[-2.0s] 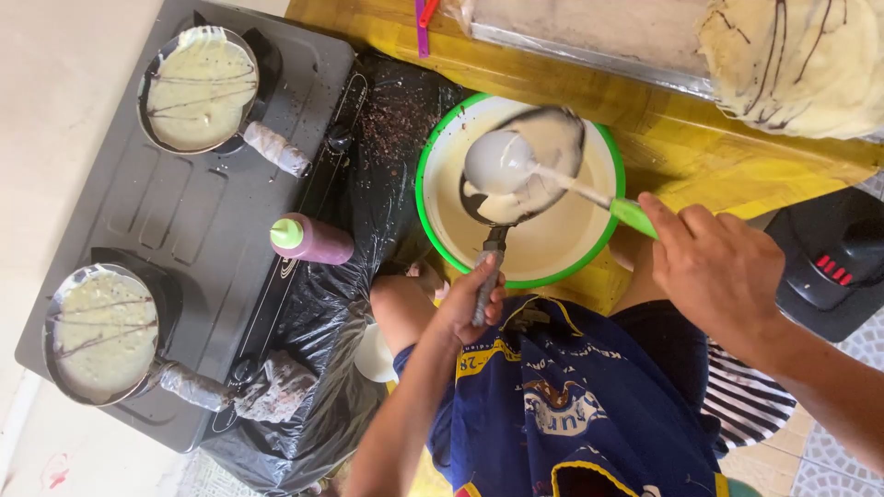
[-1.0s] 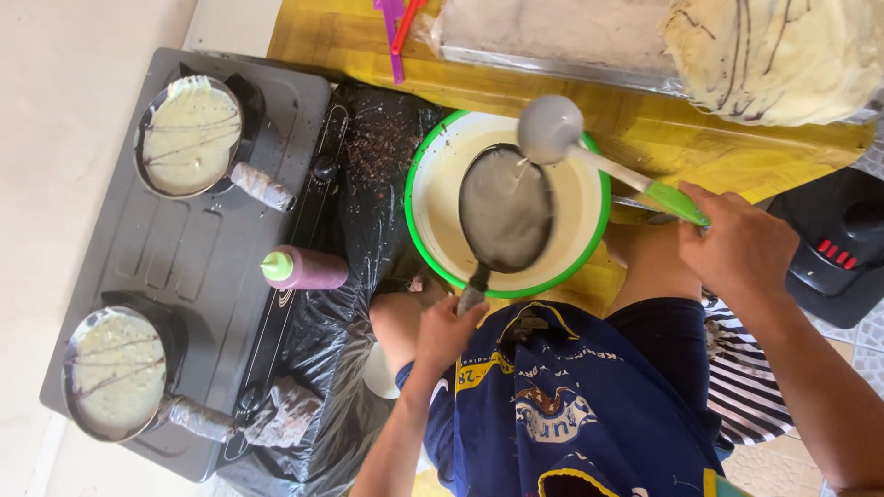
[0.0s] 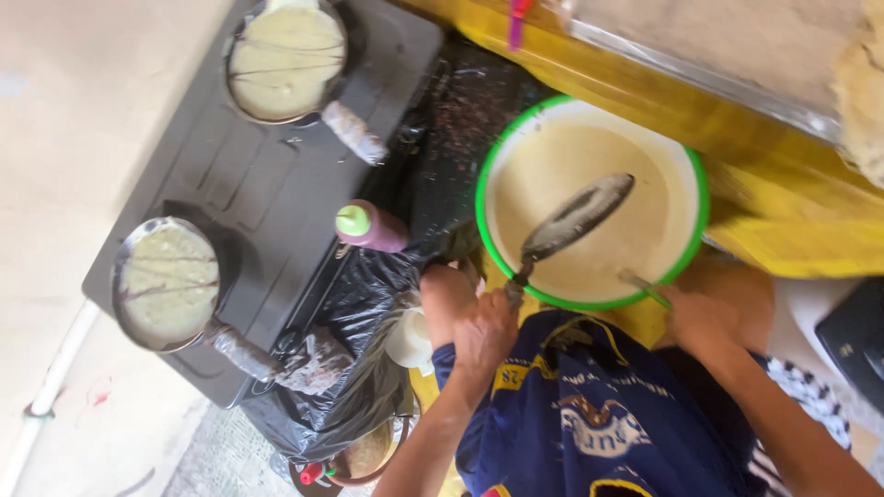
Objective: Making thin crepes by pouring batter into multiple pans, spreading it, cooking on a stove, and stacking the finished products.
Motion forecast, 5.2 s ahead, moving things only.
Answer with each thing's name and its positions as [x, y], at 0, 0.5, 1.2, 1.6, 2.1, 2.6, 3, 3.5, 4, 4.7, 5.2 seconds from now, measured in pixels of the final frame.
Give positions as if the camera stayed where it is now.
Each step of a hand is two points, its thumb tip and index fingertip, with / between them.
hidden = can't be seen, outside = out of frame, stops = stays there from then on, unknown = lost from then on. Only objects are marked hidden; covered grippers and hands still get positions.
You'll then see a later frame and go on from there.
small black frying pan with wrapped handle: [579, 217] [537, 232] [290, 58] stops
small black frying pan with wrapped handle: [286, 59] [286, 59] outside [734, 133] outside outside [542, 44] [231, 301] [451, 234] [594, 243] [196, 282]
squeeze bottle of chocolate sauce with green cap: [373, 226] [373, 226] [373, 226] [373, 226] [373, 226] [373, 226] [373, 226] [371, 226] [549, 245] [727, 302] [418, 223]
left hand: [516, 298]/[501, 310] [539, 314]/[534, 333] [352, 111]/[372, 125] [384, 174]/[444, 173] [528, 299]/[546, 315] [558, 296]/[571, 314] [595, 257]/[569, 214] [372, 389]/[366, 394] [470, 357]/[462, 365] [561, 352]/[541, 361] [367, 394]/[365, 392]
right hand: [660, 343]/[651, 287] [372, 116]/[385, 122] [687, 145]/[652, 147] [789, 274]/[736, 255] outside outside [618, 202]/[605, 214] [368, 271]/[378, 195] [502, 269]/[533, 199] [679, 321]/[709, 270] [413, 260]/[414, 202]

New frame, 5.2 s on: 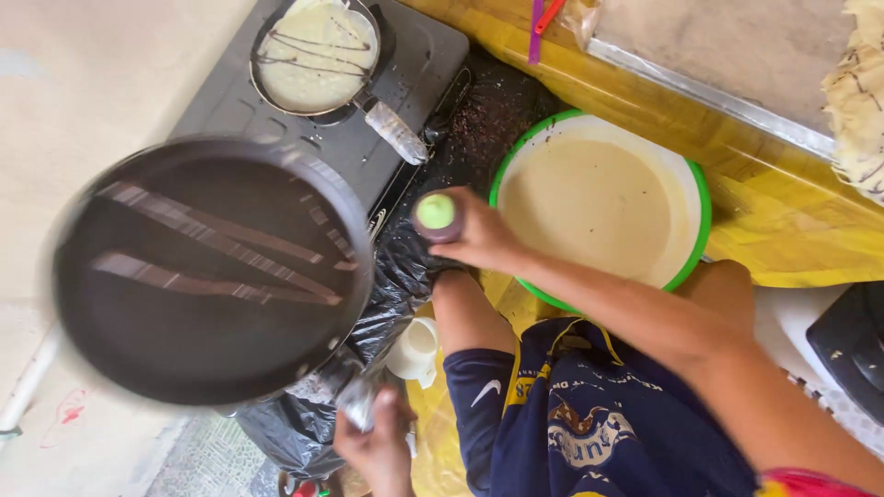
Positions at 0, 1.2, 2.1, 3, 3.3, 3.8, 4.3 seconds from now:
small black frying pan with wrapped handle: [211, 272] [561, 218] [553, 199] [641, 230] [656, 231] [658, 224] [624, 207]
ladle with green handle: hidden [736, 242] [681, 198] [697, 238] [743, 218] [709, 231] [684, 290]
squeeze bottle of chocolate sauce with green cap: [441, 218] [406, 217] stops
left hand: [388, 392]/[385, 391] [510, 299]/[480, 308] [522, 298]/[530, 317] [597, 299]/[572, 332] [595, 323]/[581, 333] [596, 315]/[584, 326] [539, 298]/[517, 312]
right hand: [434, 256]/[437, 198] [804, 272]/[784, 253] [750, 250]/[748, 213] [751, 292]/[757, 254] [791, 286]/[803, 249] [760, 282]/[766, 252] [715, 301]/[730, 307]

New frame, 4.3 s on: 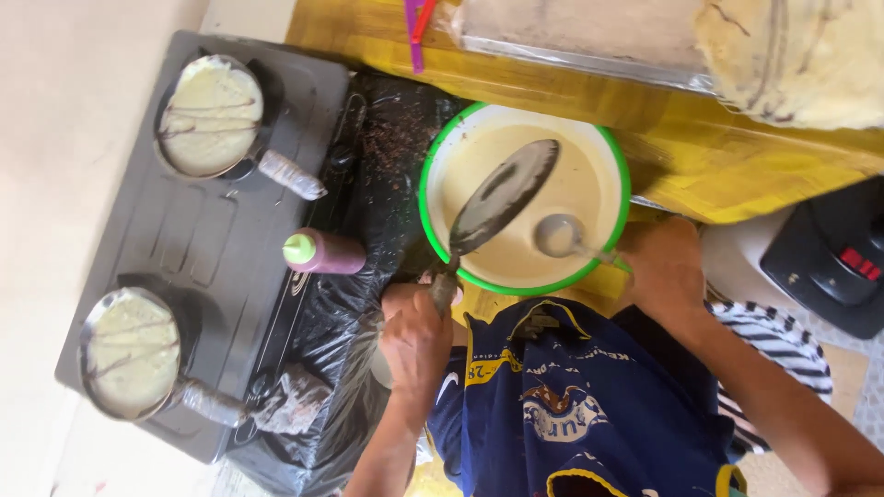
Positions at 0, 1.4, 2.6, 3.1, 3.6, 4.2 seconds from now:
small black frying pan with wrapped handle: [506, 196] [466, 237] [141, 326] hidden hidden [123, 358]
small black frying pan with wrapped handle: [130, 353] [130, 353] [498, 155] outside outside [226, 318]
left hand: [449, 298]/[430, 317] [465, 300]/[459, 302] [175, 408]/[232, 365] [352, 336]/[364, 326] [425, 282]/[428, 284] [404, 382]/[393, 359]
right hand: [628, 260]/[645, 262] [270, 376]/[290, 349] [608, 265]/[566, 251] [856, 34]/outside outside [367, 343]/[382, 311]

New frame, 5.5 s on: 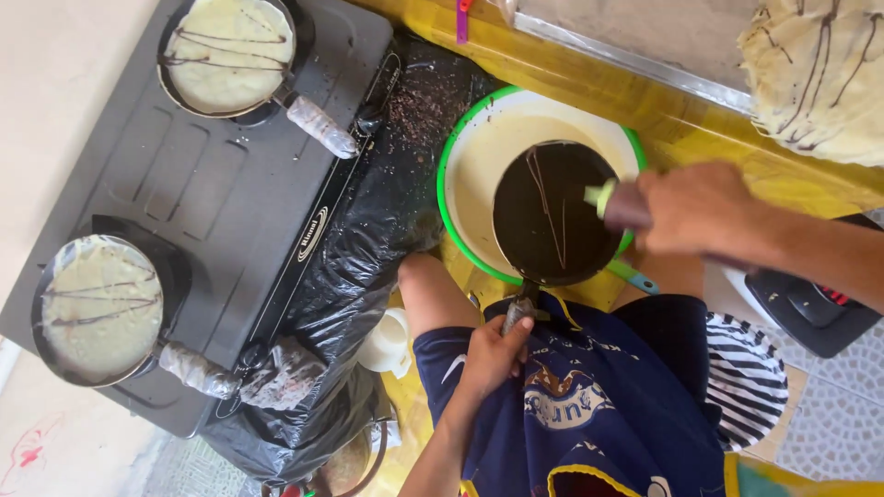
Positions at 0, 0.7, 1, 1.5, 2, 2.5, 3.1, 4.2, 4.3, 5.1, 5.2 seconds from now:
small black frying pan with wrapped handle: [558, 213] [136, 267] [287, 239] [502, 227] [508, 191] [492, 176] [504, 132] [590, 181] [600, 181] [536, 170] [549, 173]
ladle with green handle: [624, 271] [624, 255] [624, 247] [624, 235] [659, 209] [622, 176] [628, 188] [653, 173] [639, 186] [651, 224] [639, 246]
squeeze bottle of chocolate sauce with green cap: [666, 217] [384, 198] [368, 206] [345, 216] stops
left hand: [530, 318]/[517, 342] [349, 368]/[349, 368] [391, 374]/[395, 378] [489, 320]/[470, 338] [470, 269]/[445, 296] [462, 255]/[465, 283] [510, 257]/[515, 278] [528, 289]/[523, 310] [533, 287]/[529, 311] [477, 274]/[448, 280] [473, 279]/[449, 278]
right hand: [646, 242]/[650, 201] [384, 235]/[386, 176] [387, 226]/[383, 211] [644, 251]/[642, 257] [720, 237]/[709, 203] [685, 210]/[671, 185] [726, 227]/[695, 206] [699, 227]/[706, 196] [693, 235]/[691, 203] [684, 254]/[681, 230] [670, 272]/[659, 234]

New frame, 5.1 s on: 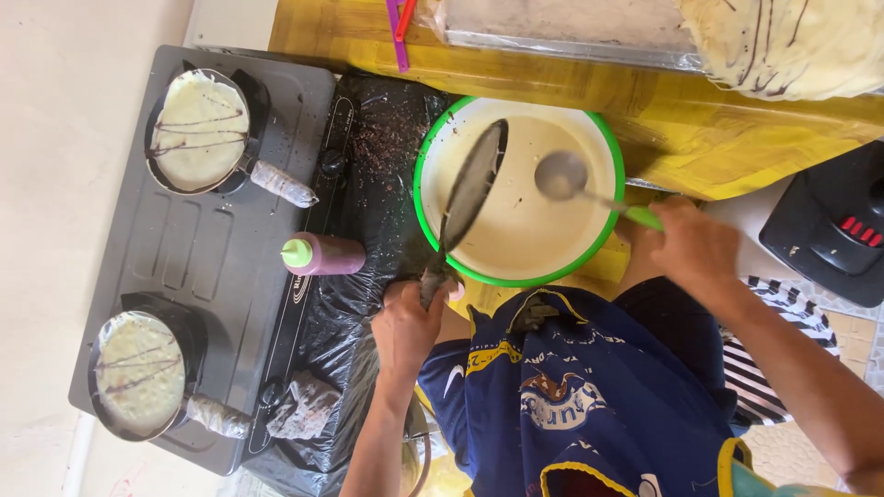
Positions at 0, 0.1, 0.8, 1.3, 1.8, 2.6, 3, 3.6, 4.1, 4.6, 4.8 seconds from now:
small black frying pan with wrapped handle: [199, 131] [199, 131] [199, 131] [197, 132] outside outside outside [274, 270] [269, 355] [517, 240] [519, 229]
small black frying pan with wrapped handle: [474, 185] [482, 188] [471, 195] [419, 168] [196, 130] [205, 141] stops
ladle with green handle: [617, 207] [608, 232] [587, 249] [597, 251] [608, 252] stops
squeeze bottle of chocolate sauce with green cap: [325, 254] [325, 254] [325, 254] [325, 254] [325, 254] [325, 254] [325, 254] [326, 247] [328, 240] [554, 233] [607, 270]
left hand: [444, 291]/[419, 302] [439, 298]/[415, 301] [458, 300]/[448, 320] [446, 262]/[458, 291] [268, 172]/[292, 183] [454, 254]/[489, 253] [487, 264]/[506, 263] [428, 347]/[423, 334] [369, 435]/[382, 436] [507, 342]/[504, 360] [513, 332]/[506, 351]
right hand: [653, 233]/[648, 207] [641, 253]/[625, 217] [598, 252]/[597, 230] [240, 175]/[253, 193] [502, 98]/[466, 96] [842, 40]/outside outside [415, 324]/[415, 330] [322, 267]/[333, 217] [546, 262]/[544, 212] [588, 300]/[572, 244]

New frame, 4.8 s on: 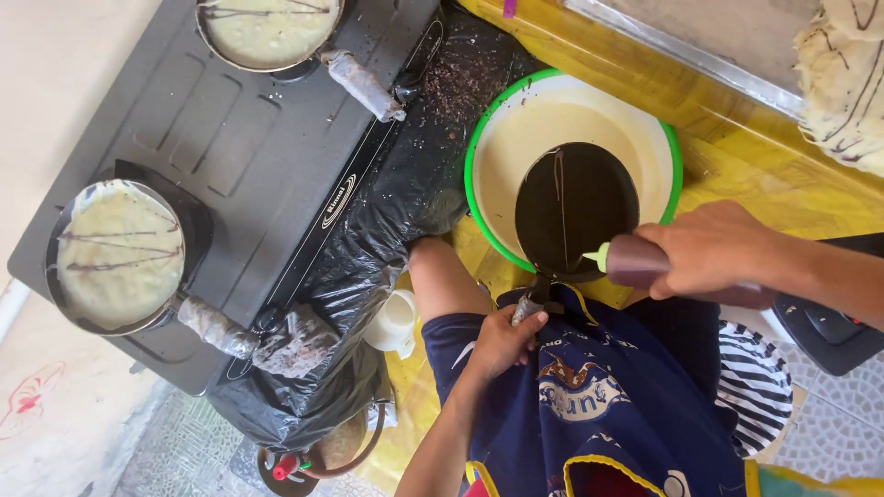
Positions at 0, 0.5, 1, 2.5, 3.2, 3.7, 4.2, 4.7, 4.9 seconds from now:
small black frying pan with wrapped handle: [576, 213] [458, 179] [176, 268] [549, 160] [550, 112] [608, 199] [621, 192] [568, 183] [552, 175]
ladle with green handle: [643, 262] [643, 262] [643, 262] [682, 189] [721, 185] [692, 200] [755, 184] [715, 188] [680, 228]
squeeze bottle of chocolate sauce with green cap: [680, 271] [590, 161] [365, 200] stops
left hand: [545, 313]/[531, 330] [463, 314]/[460, 329] [375, 389]/[374, 381] [505, 230]/[502, 257] [549, 246]/[548, 260] [573, 258]/[554, 282] [571, 298]/[564, 314] [528, 269]/[499, 283] [509, 265]/[479, 262]
right hand: [648, 297]/[637, 240] [571, 190]/[596, 112] [370, 245]/[381, 162] [739, 229]/[718, 203] [812, 237]/[764, 216] [733, 251]/[732, 214] [797, 256]/[791, 214] [743, 241]/[749, 208] [695, 258]/[702, 238]

